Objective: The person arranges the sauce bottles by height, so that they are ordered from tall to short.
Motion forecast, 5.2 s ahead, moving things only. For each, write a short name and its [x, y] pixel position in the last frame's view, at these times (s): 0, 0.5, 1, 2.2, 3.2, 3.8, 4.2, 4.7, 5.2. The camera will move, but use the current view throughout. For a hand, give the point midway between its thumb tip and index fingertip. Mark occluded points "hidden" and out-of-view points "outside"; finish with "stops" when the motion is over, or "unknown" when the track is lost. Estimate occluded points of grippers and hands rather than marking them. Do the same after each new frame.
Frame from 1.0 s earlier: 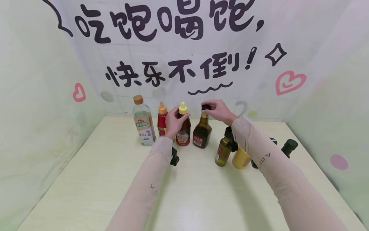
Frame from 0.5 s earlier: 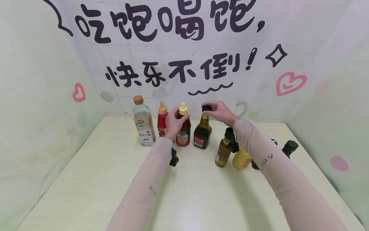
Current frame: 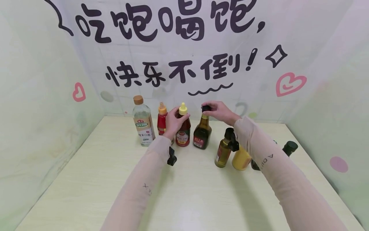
left hand: [187, 110] [185, 108] [185, 109] [228, 135] [235, 138] stops
right hand: [203, 109] [204, 108] [213, 102] [244, 118] [249, 139] stops

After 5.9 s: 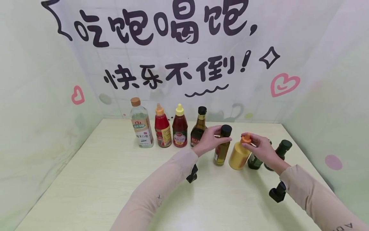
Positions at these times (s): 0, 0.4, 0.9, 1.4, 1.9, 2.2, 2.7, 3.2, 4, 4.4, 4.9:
slim yellow-green oil bottle with black cap: [222, 148] [220, 143] [219, 138] [218, 136] stops
left hand: [232, 134] [229, 130] [228, 126] [227, 123] [228, 122] [228, 122] stops

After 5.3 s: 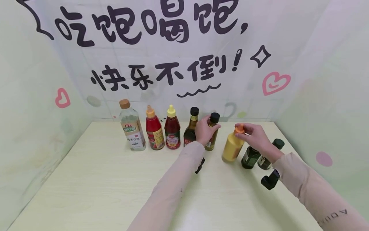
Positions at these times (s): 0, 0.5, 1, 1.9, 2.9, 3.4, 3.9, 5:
yellow squeeze bottle with orange cap: [233, 146] [230, 138] [227, 136] stops
left hand: [218, 121] [219, 121] [219, 121] [218, 121] [217, 120] [220, 119] [236, 124] [263, 141]
right hand: [237, 131] [234, 124] [230, 122] [230, 121] [236, 116] [250, 115] [267, 120] [276, 139]

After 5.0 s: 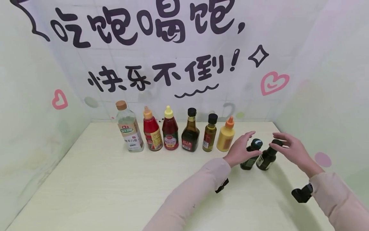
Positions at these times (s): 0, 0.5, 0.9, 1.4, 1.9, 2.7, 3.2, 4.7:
square dark green bottle with blue-marked cap: [251, 156] [251, 155] [252, 155] [251, 155] [251, 155] [247, 146] [244, 139] [243, 141]
left hand: [261, 142] [264, 145] [262, 146] [261, 146] [261, 146] [256, 136] [250, 130] [250, 131]

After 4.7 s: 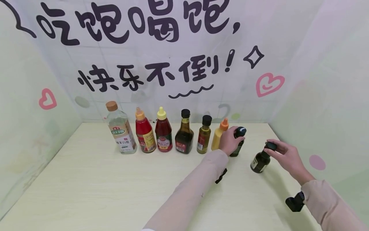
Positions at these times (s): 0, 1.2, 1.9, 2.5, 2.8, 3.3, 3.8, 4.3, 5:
round dark green bottle with white label: [261, 160] [261, 158] [257, 149] [253, 146] stops
left hand: [244, 133] [244, 133] [244, 133] [243, 132] [243, 131] [242, 131] [240, 136] [232, 138] [219, 140]
right hand: [268, 146] [269, 142] [263, 133] [258, 130] [257, 130] [255, 129] [256, 129] [258, 130] [261, 135]

